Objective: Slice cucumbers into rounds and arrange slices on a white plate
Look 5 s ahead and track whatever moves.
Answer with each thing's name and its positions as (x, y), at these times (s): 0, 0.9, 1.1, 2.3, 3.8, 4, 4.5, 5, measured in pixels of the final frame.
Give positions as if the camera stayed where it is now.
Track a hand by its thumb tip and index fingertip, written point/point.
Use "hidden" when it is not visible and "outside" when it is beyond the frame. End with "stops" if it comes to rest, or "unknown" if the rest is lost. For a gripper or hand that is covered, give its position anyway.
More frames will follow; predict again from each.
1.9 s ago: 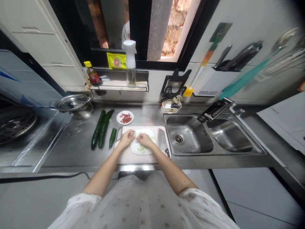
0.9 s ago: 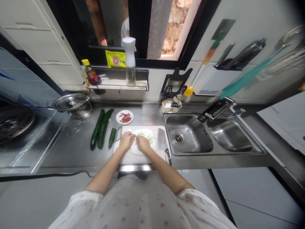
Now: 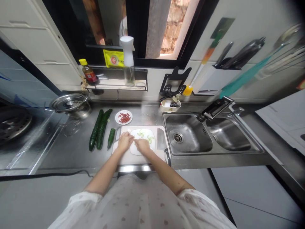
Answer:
thin cucumber slice: hidden hidden hidden hidden (125, 135) (126, 135) (130, 133) (138, 138)
left hand: (133, 139)/(134, 138) (133, 139)/(134, 138) (133, 139)/(134, 138) (133, 138)/(133, 137) (124, 135)/(123, 135) (124, 135)/(124, 135) (130, 133)/(128, 131) (138, 136)/(135, 131)
right hand: (136, 142)/(136, 142) (136, 142)/(136, 142) (136, 142)/(136, 142) (137, 142)/(136, 140) (152, 148)/(149, 146) (152, 148)/(149, 147) (150, 142)/(147, 141) (139, 135)/(138, 136)

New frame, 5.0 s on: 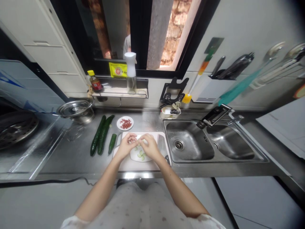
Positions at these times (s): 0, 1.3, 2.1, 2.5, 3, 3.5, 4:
left hand: (139, 141)/(136, 136) (138, 140)/(136, 133) (136, 139)/(135, 135) (134, 139)/(132, 137) (132, 143)/(132, 143) (131, 145)/(132, 145) (132, 145)/(132, 145)

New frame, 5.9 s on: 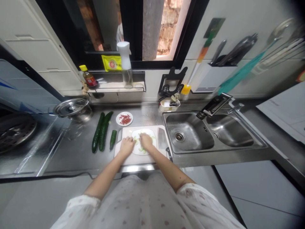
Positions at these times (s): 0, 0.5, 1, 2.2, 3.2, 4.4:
left hand: (134, 143)/(135, 143) (132, 144)/(136, 141) (134, 142)/(136, 142) (128, 121)/(128, 119) unknown
right hand: (141, 138)/(140, 137) (141, 139)/(140, 139) (146, 141)/(144, 141) (156, 145)/(155, 146) (153, 140)/(151, 141) (142, 127)/(141, 128)

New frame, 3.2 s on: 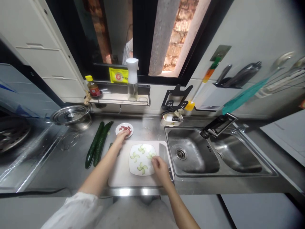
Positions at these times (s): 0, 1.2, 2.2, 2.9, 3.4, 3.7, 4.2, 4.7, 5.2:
right hand: (154, 159)/(152, 160) (143, 144)/(142, 145) (144, 148)/(143, 149) (144, 148)/(143, 149) (144, 148)/(144, 148) (145, 148)/(144, 148) (154, 156)/(152, 156) (153, 161)/(151, 162) (154, 163)/(151, 164)

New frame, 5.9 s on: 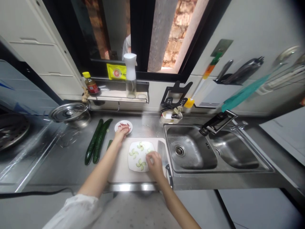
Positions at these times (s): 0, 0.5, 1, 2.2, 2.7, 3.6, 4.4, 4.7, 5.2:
small red chili piece: (127, 129) (141, 137) (143, 143) (149, 153) stops
left hand: (130, 128)/(129, 126) (140, 137)/(139, 134) (142, 142)/(142, 140) (144, 150)/(146, 150) (146, 150)/(147, 151) (148, 151)/(148, 151) (147, 151)/(148, 150) (146, 150)/(147, 150) (142, 148)/(142, 147)
right hand: (148, 156)/(146, 158) (143, 141)/(142, 142) (143, 142)/(141, 142) (150, 151)/(150, 153) (150, 152)/(150, 152) (152, 152)/(151, 150) (151, 152)/(150, 150) (153, 150)/(151, 149) (152, 153)/(150, 154)

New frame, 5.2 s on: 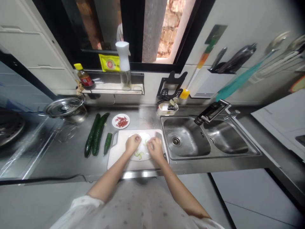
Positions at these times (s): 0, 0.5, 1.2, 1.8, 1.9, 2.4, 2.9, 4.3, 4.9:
small red chili piece: hidden hidden hidden (120, 121) (120, 121) (122, 122) (129, 127) (132, 139) (137, 153)
left hand: (140, 139)/(140, 139) (126, 134)/(126, 133) (121, 124)/(120, 123) (122, 121)/(121, 121) (122, 120)/(121, 120) (122, 120)/(122, 118) (129, 128)/(128, 125) (132, 139)/(132, 135) (135, 153)/(136, 151)
right hand: (149, 143)/(147, 144) (150, 149)/(148, 151) (153, 150)/(151, 152) (149, 150)/(148, 152) (149, 150)/(148, 152) (148, 150)/(146, 152) (141, 136)/(140, 137) (137, 141)/(137, 142) (141, 152)/(141, 155)

